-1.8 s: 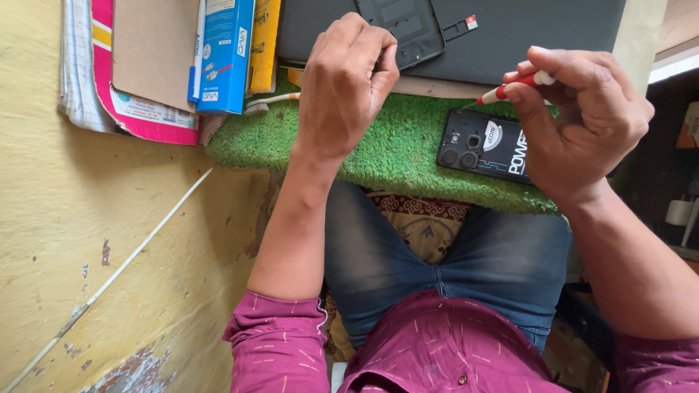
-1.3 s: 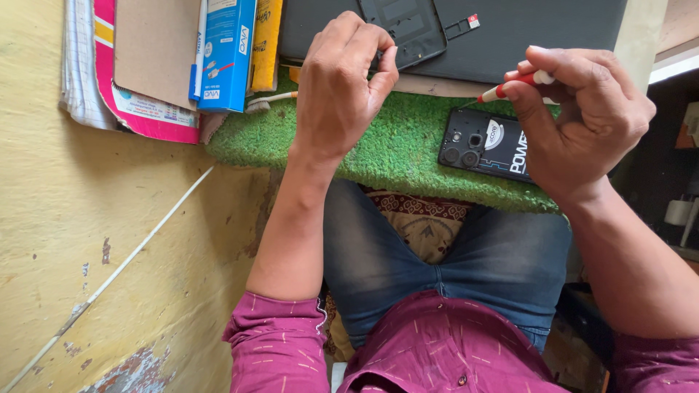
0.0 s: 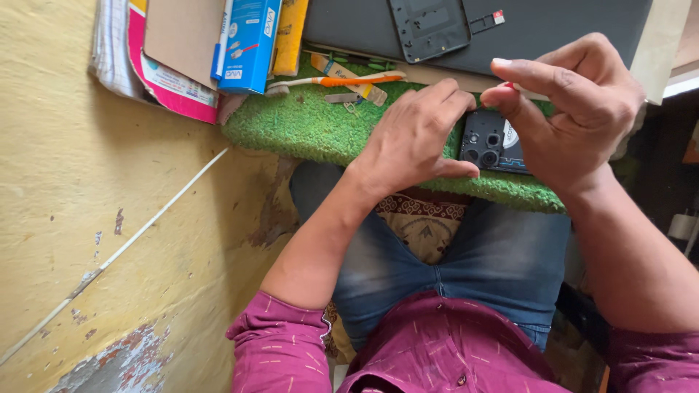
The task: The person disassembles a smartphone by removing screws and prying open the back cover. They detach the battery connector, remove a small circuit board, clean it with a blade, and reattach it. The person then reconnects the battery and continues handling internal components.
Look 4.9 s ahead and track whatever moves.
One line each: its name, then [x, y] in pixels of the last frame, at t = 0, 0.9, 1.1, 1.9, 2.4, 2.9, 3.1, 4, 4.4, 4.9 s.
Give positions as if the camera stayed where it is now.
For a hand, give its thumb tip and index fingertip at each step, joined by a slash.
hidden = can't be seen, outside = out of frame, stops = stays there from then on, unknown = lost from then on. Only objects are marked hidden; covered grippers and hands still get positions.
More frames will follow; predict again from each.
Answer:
red and white screwdriver: [507, 86] [503, 86] [495, 91] [508, 90] [517, 87] [582, 76] [617, 79] [519, 94] [475, 106] [480, 106]
left hand: [472, 173]/[467, 106] [474, 175]/[468, 105] [473, 133]/[466, 108] [473, 116]/[467, 99] [468, 117]/[464, 101] [454, 76]/[450, 76] [403, 23]/[400, 30] [397, 27]/[384, 32] [361, 85]/[355, 82] [342, 77]/[338, 86]
right hand: [491, 94]/[509, 56] [472, 93]/[493, 53] [503, 85]/[494, 69] [500, 89]/[518, 61] [530, 89]/[539, 61] [612, 68]/[635, 40] [650, 81]/[677, 50] [541, 94]/[561, 91] [486, 113]/[484, 110] [494, 102]/[493, 95]

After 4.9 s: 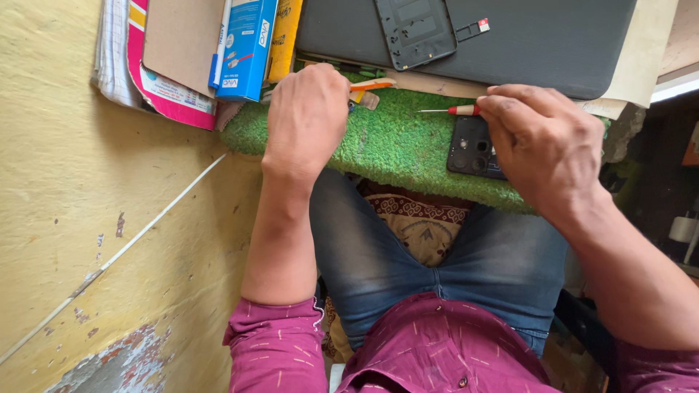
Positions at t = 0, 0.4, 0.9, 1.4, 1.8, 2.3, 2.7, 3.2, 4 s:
opened black smartphone: [484, 151] [484, 151] [484, 151] [502, 155] [509, 159] [514, 158] [518, 156] stops
metal blade with blue end: [351, 106] [419, 135] [531, 183] [489, 170] [487, 175] [489, 170] stops
left hand: [338, 83]/[335, 92] [348, 88]/[339, 90] [505, 188]/[526, 173] [448, 177]/[449, 126] [455, 186]/[463, 113] [457, 186]/[463, 115] stops
right hand: [484, 106]/[483, 100] [501, 110]/[506, 100] [528, 166]/[504, 149] [503, 178]/[497, 165] [508, 197]/[491, 176] [514, 193]/[494, 173] [513, 191]/[496, 172] [503, 180]/[499, 172] [504, 177]/[498, 168]

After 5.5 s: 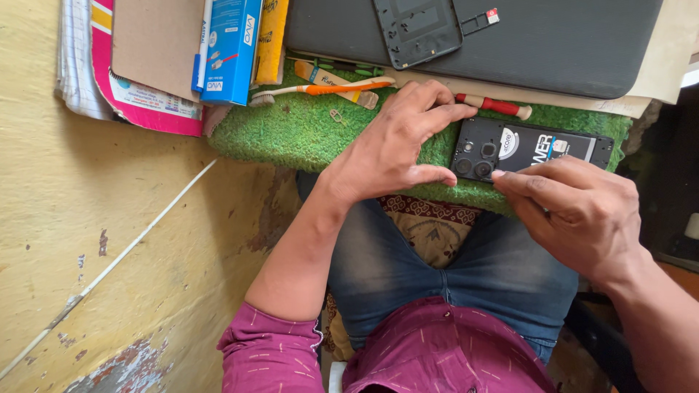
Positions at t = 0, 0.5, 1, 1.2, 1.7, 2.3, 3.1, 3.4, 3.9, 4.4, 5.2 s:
opened black smartphone: [531, 154] [533, 152] [536, 148] [537, 151] [530, 156] [521, 158] [521, 160] [519, 161] [510, 161] [510, 162] [521, 157]
metal blade with blue end: [493, 175] hidden hidden hidden [545, 134] [508, 133] [510, 134] [509, 134] [510, 141] [504, 139] [571, 121]
black motherboard cover plate: [477, 151] [477, 151] [477, 151] [477, 151] [477, 151] [477, 151] [477, 151] [477, 151] [476, 152] [485, 163] [420, 145]
left hand: [453, 185]/[473, 110] [455, 185]/[474, 109] [456, 184]/[474, 110] [458, 183]/[476, 111] [462, 188]/[475, 108] [465, 189]/[475, 110] [466, 189]/[476, 110] [465, 190]/[478, 110] [468, 189]/[484, 118] [466, 181]/[467, 149] [395, 149]/[403, 145]
right hand: [509, 189]/[499, 179] [500, 185]/[492, 175] [489, 184]/[493, 182] [488, 191]/[488, 183] [541, 140]/[546, 124] [533, 144]/[524, 132] [543, 154]/[522, 132] [531, 152]/[521, 138] [519, 155]/[515, 144] [516, 157]/[515, 143] [575, 137]/[584, 122]

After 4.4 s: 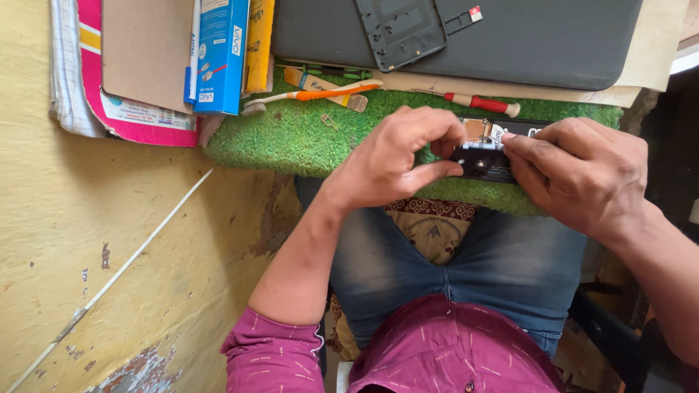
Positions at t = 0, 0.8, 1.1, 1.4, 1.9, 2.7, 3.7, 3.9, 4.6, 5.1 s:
metal blade with blue end: [498, 134] [564, 112] [543, 123] hidden hidden hidden hidden hidden hidden [572, 45]
black motherboard cover plate: [477, 159] [411, 144] [419, 159] hidden hidden [422, 155] stops
left hand: [461, 178]/[461, 146] [389, 150]/[396, 145] [406, 148]/[423, 144] [452, 185]/[468, 154] [453, 175]/[473, 149] [479, 162]/[478, 145] [434, 122]/[435, 105] [409, 117]/[414, 97] [412, 137]/[412, 137] [412, 134]/[411, 127]
right hand: [511, 152]/[509, 138] [570, 129]/[577, 114] [553, 133]/[559, 117] [546, 134]/[551, 120] [545, 133]/[549, 121] [543, 132]/[546, 120] [545, 134]/[548, 122] [544, 133]/[548, 121] [590, 84]/[586, 65] [596, 89]/[599, 66]

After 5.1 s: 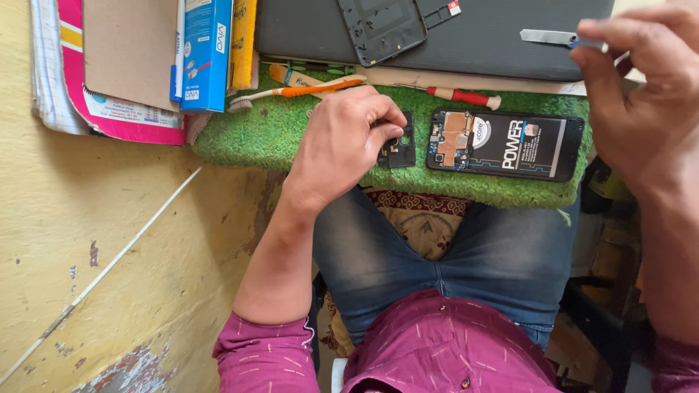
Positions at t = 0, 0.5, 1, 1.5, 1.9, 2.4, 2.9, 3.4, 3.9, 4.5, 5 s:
opened black smartphone: [505, 144] [503, 141] [491, 143] [486, 143] [482, 142] [486, 146] [479, 146] [481, 137] stops
metal blade with blue end: [552, 38] [547, 36] [547, 36] [547, 36] [550, 45] [584, 135] [550, 146] [544, 149] [539, 151] stops
left hand: [399, 130]/[397, 122] [427, 120]/[422, 113] [468, 184]/[472, 109] [461, 186]/[461, 113] [456, 185]/[459, 117] [494, 195]/[502, 124] [481, 186]/[488, 126] [478, 185]/[508, 139] [477, 184]/[514, 145] [478, 183]/[517, 144] [487, 190]/[509, 129]
right hand: [579, 82]/[581, 59] [524, 188]/[548, 104] [526, 186]/[593, 67] [573, 87]/[612, 30] [566, 47]/[578, 37] [595, 139]/[603, 127] [562, 143]/[559, 139] [558, 153]/[553, 142] [554, 153]/[548, 143] [547, 154]/[543, 142] [541, 157]/[540, 149]

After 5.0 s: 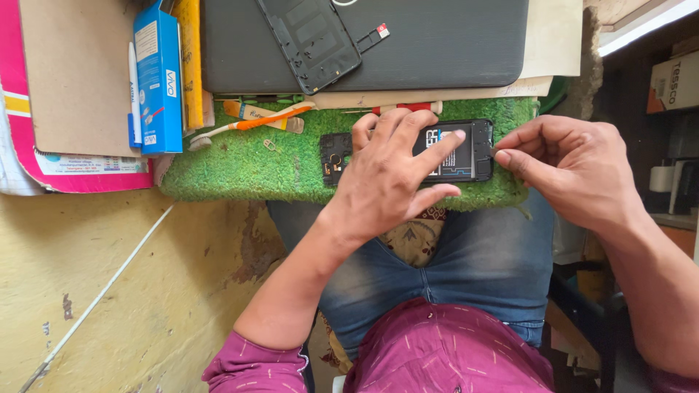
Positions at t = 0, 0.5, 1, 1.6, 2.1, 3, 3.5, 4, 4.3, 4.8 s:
opened black smartphone: [434, 145] [447, 150] [433, 154] [433, 154] [433, 154] [415, 161] [402, 154] [404, 157] [404, 163] [391, 144]
metal blade with blue end: [494, 152] [489, 158] [521, 114] [513, 91] [478, 30] stops
black motherboard cover plate: [335, 157] [335, 157] [335, 157] [335, 157] [335, 157] [327, 155] [356, 95] [425, 44] [419, 51] [419, 51]
narrow black speaker cover: [482, 150] [476, 149] [463, 103] [429, 33] [432, 38] stops
left hand: [454, 194]/[463, 133] [471, 185]/[470, 137] [446, 136]/[445, 111] [424, 77]/[426, 54] [349, 72]/[345, 50] [334, 177]/[317, 126] [371, 132]/[344, 55] [421, 106]/[416, 7] [420, 153]/[422, 120] [462, 198]/[443, 169]
right hand: [503, 155]/[502, 147] [505, 161]/[501, 149] [536, 115]/[533, 109] [531, 97]/[532, 94] [507, 58]/[500, 19] [472, 185]/[483, 104] [443, 191]/[473, 115] [438, 194]/[469, 118] [444, 208]/[468, 111] [487, 160]/[486, 130]

